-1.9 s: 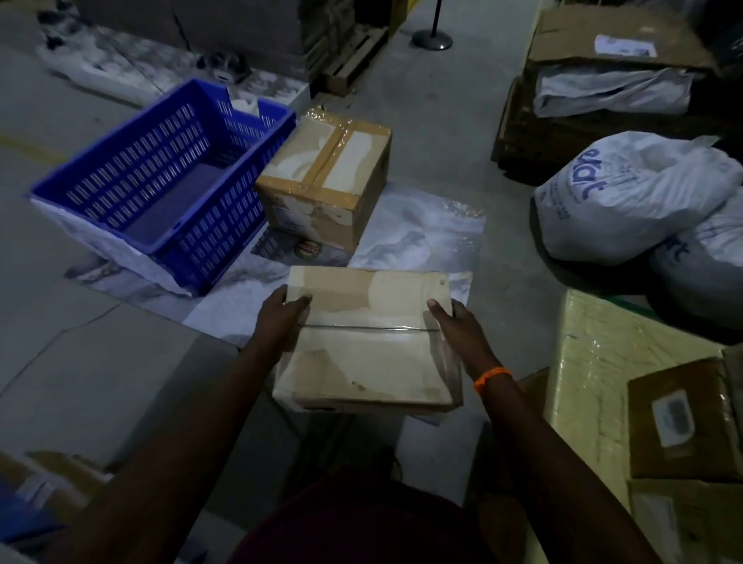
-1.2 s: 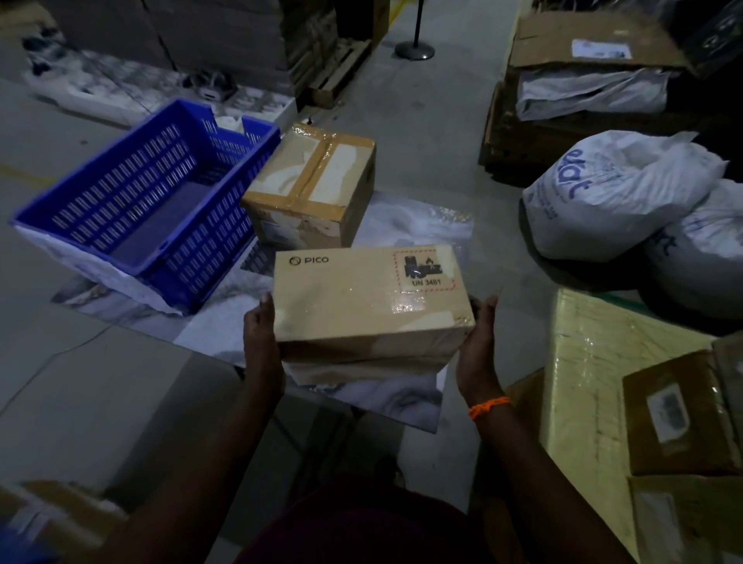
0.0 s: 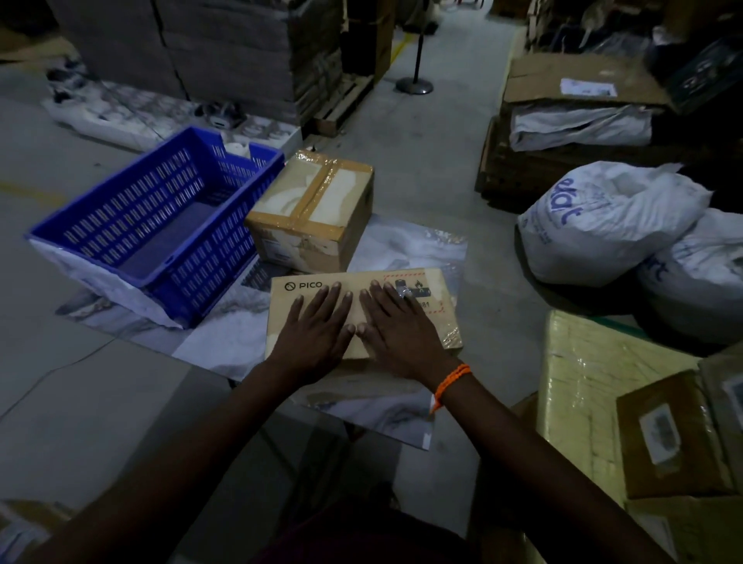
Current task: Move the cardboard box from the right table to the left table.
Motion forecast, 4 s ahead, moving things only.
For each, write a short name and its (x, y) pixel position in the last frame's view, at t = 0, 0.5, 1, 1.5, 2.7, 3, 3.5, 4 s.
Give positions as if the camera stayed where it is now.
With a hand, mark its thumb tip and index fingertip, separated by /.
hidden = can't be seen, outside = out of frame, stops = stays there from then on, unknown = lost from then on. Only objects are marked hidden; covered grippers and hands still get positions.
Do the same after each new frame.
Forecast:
PICO cardboard box with large pale torn patches: (362, 329) (362, 329) (365, 328) (412, 332) (415, 277) (410, 253) (401, 227) (396, 232)
left hand: (350, 326)/(344, 301) (328, 322)/(320, 287) (300, 305)/(268, 287) (329, 324)/(321, 326) (371, 314)/(354, 307) (367, 280)/(355, 280) (392, 274)/(372, 257) (396, 307)/(383, 295)
right hand: (364, 323)/(368, 294) (389, 311)/(402, 278) (439, 337)/(450, 322) (433, 255)/(458, 245) (431, 341)/(451, 308) (426, 309)/(454, 282) (426, 263)/(438, 245) (420, 300)/(445, 283)

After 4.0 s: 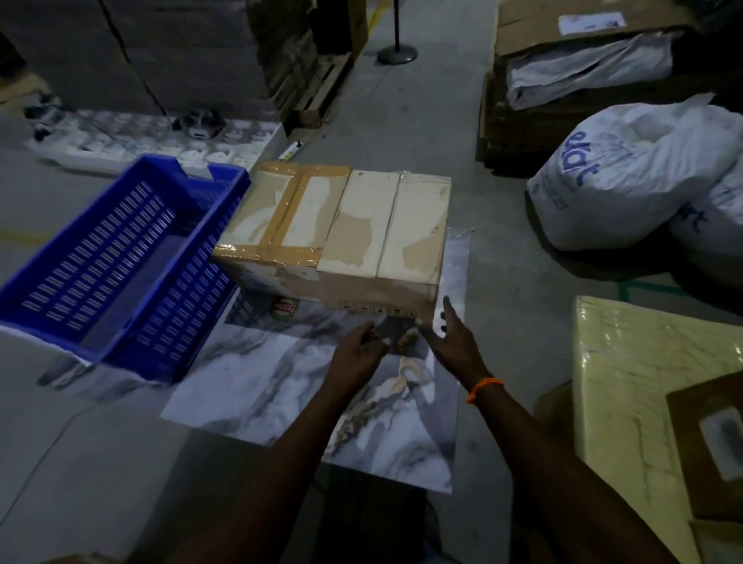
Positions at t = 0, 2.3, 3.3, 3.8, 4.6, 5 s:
brown PICO cardboard box with clear tape and barcode label: hidden (492, 548) (299, 410) (321, 400) (314, 407) (296, 434)
left hand: (389, 339)/(374, 322) (417, 481)/(411, 443) (250, 441)/(218, 406) (254, 426)/(227, 393) (212, 399)/(199, 382) (162, 446)/(193, 445)
right hand: (417, 322)/(446, 295) outside (373, 437)/(388, 408) (377, 365)/(395, 330) (399, 336)/(409, 333) (421, 415)/(424, 437)

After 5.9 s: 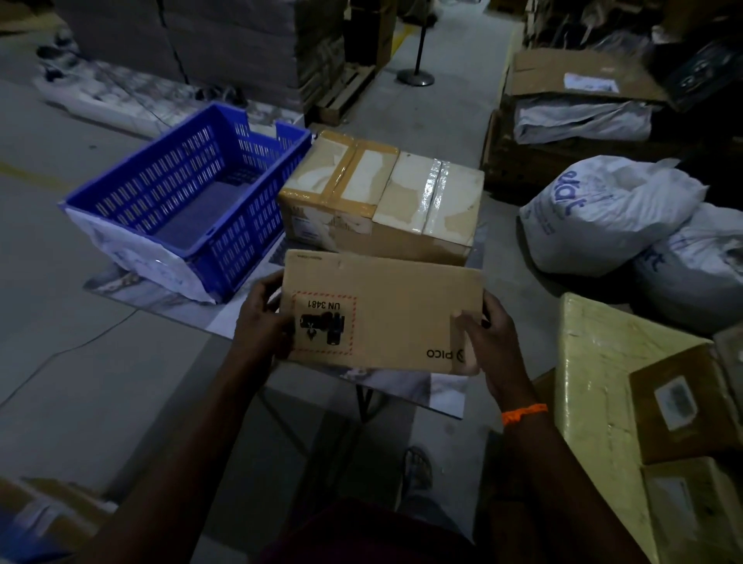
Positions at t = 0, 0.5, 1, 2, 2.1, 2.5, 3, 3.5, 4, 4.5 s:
brown PICO cardboard box with clear tape and barcode label: (381, 313) (386, 341) (385, 351) (381, 324) (384, 329) (407, 329) (377, 298) (368, 294) (380, 317) (360, 305)
left hand: (300, 315)/(292, 275) (296, 351)/(299, 348) (304, 345)/(296, 331) (270, 311)/(291, 335) (285, 321)/(289, 341) (315, 328)/(313, 335) (314, 306)/(315, 292) (347, 251)/(328, 254) (320, 301)/(315, 282) (300, 273)/(295, 250)
right hand: (458, 314)/(467, 287) (476, 386)/(476, 371) (470, 343)/(462, 340) (492, 321)/(477, 329) (488, 336)/(476, 346) (513, 342)/(502, 337) (455, 312)/(450, 288) (419, 306)/(445, 292) (450, 301)/(457, 282) (427, 273)/(427, 254)

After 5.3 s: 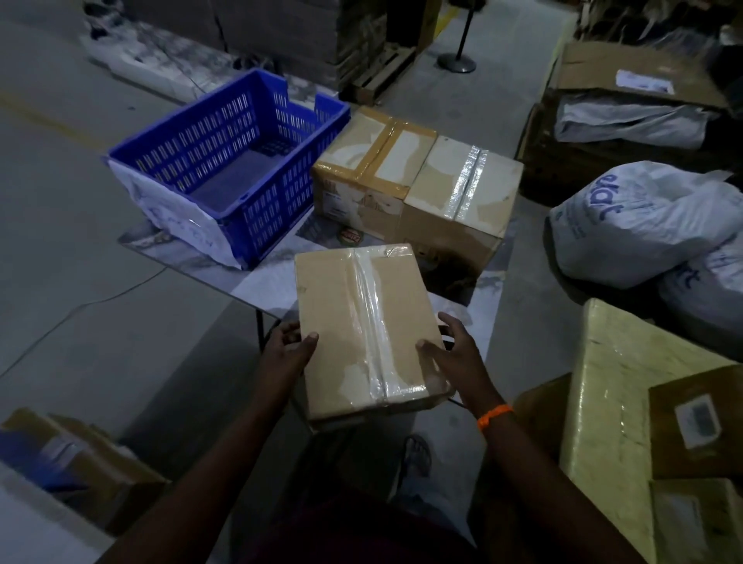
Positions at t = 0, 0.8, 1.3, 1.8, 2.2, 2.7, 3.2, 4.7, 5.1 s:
brown PICO cardboard box with clear tape and barcode label: (369, 335) (384, 261) (403, 285) (403, 279) (403, 278) (403, 278) (403, 278) (383, 316) (398, 318)
left hand: (315, 333)/(305, 322) (288, 244)/(312, 258) (329, 282)/(325, 286) (375, 258)/(368, 228) (395, 266)/(389, 233) (397, 270)/(389, 239) (366, 311)/(362, 268) (297, 300)/(298, 296) (366, 372)/(338, 343)
right hand: (420, 341)/(438, 316) (447, 306)/(458, 286) (475, 336)/(477, 320) (464, 271)/(470, 247) (413, 264)/(421, 236) (414, 271)/(419, 239) (434, 313)/(441, 281) (450, 287)/(454, 287) (467, 355)/(472, 326)

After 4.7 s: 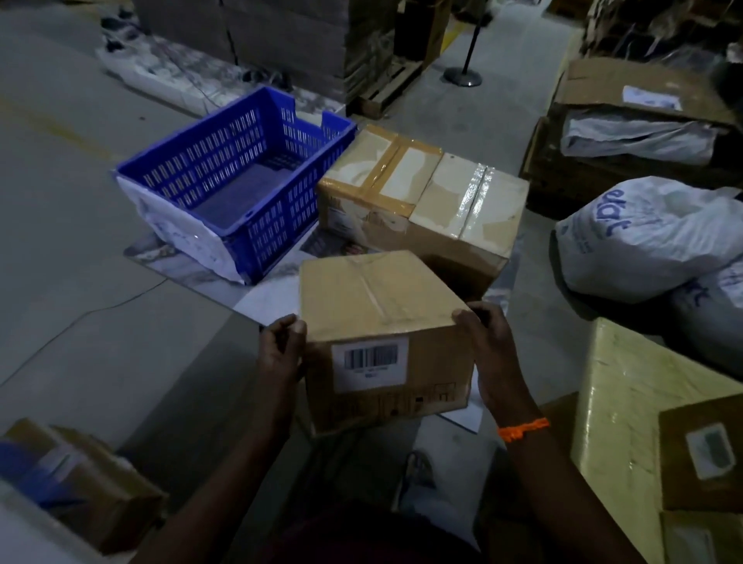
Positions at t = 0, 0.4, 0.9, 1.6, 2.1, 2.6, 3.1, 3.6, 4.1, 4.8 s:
brown PICO cardboard box with clear tape and barcode label: (385, 341) (401, 340) (402, 334) (402, 334) (402, 334) (405, 336) (400, 288) (420, 269) (418, 275) (418, 275)
left hand: (298, 325)/(299, 318) (367, 396)/(340, 364) (389, 307)/(370, 282) (392, 335)/(378, 305) (391, 362)/(381, 328) (369, 299)/(328, 272) (320, 225)/(306, 231) (359, 256)/(341, 256) (405, 247)/(396, 209) (418, 241)/(402, 215)
right hand: (455, 311)/(458, 311) (471, 379)/(476, 350) (397, 300)/(403, 277) (410, 322)/(414, 297) (421, 350)/(424, 316) (428, 282)/(444, 266) (457, 218)/(457, 218) (481, 252)/(485, 244) (423, 243)/(427, 212) (423, 234)/(420, 215)

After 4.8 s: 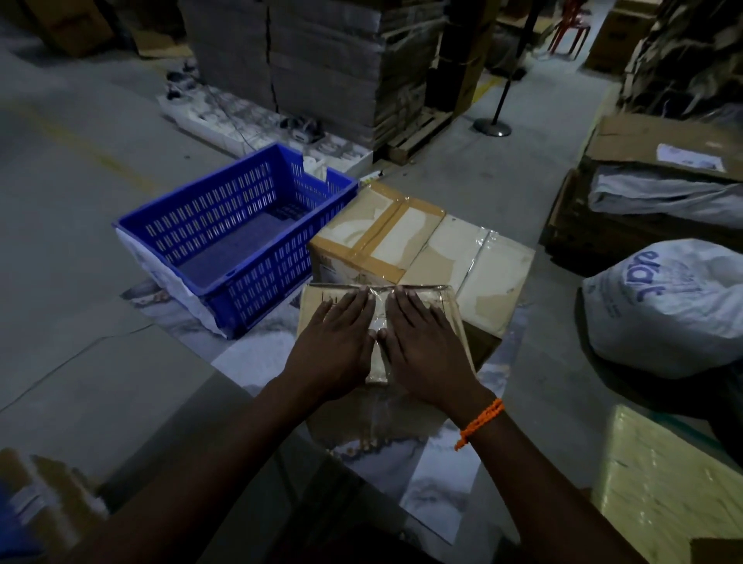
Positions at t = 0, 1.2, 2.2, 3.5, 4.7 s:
brown PICO cardboard box with clear tape and barcode label: (382, 361) (378, 358) (372, 403) (368, 404) (361, 399)
left hand: (375, 332)/(370, 295) (335, 331)/(326, 310) (321, 451)/(305, 417) (360, 393)/(353, 354) (317, 392)/(316, 376)
right hand: (381, 325)/(391, 295) (418, 330)/(425, 316) (461, 466)/(448, 449) (373, 381)/(379, 349) (432, 407)/(421, 380)

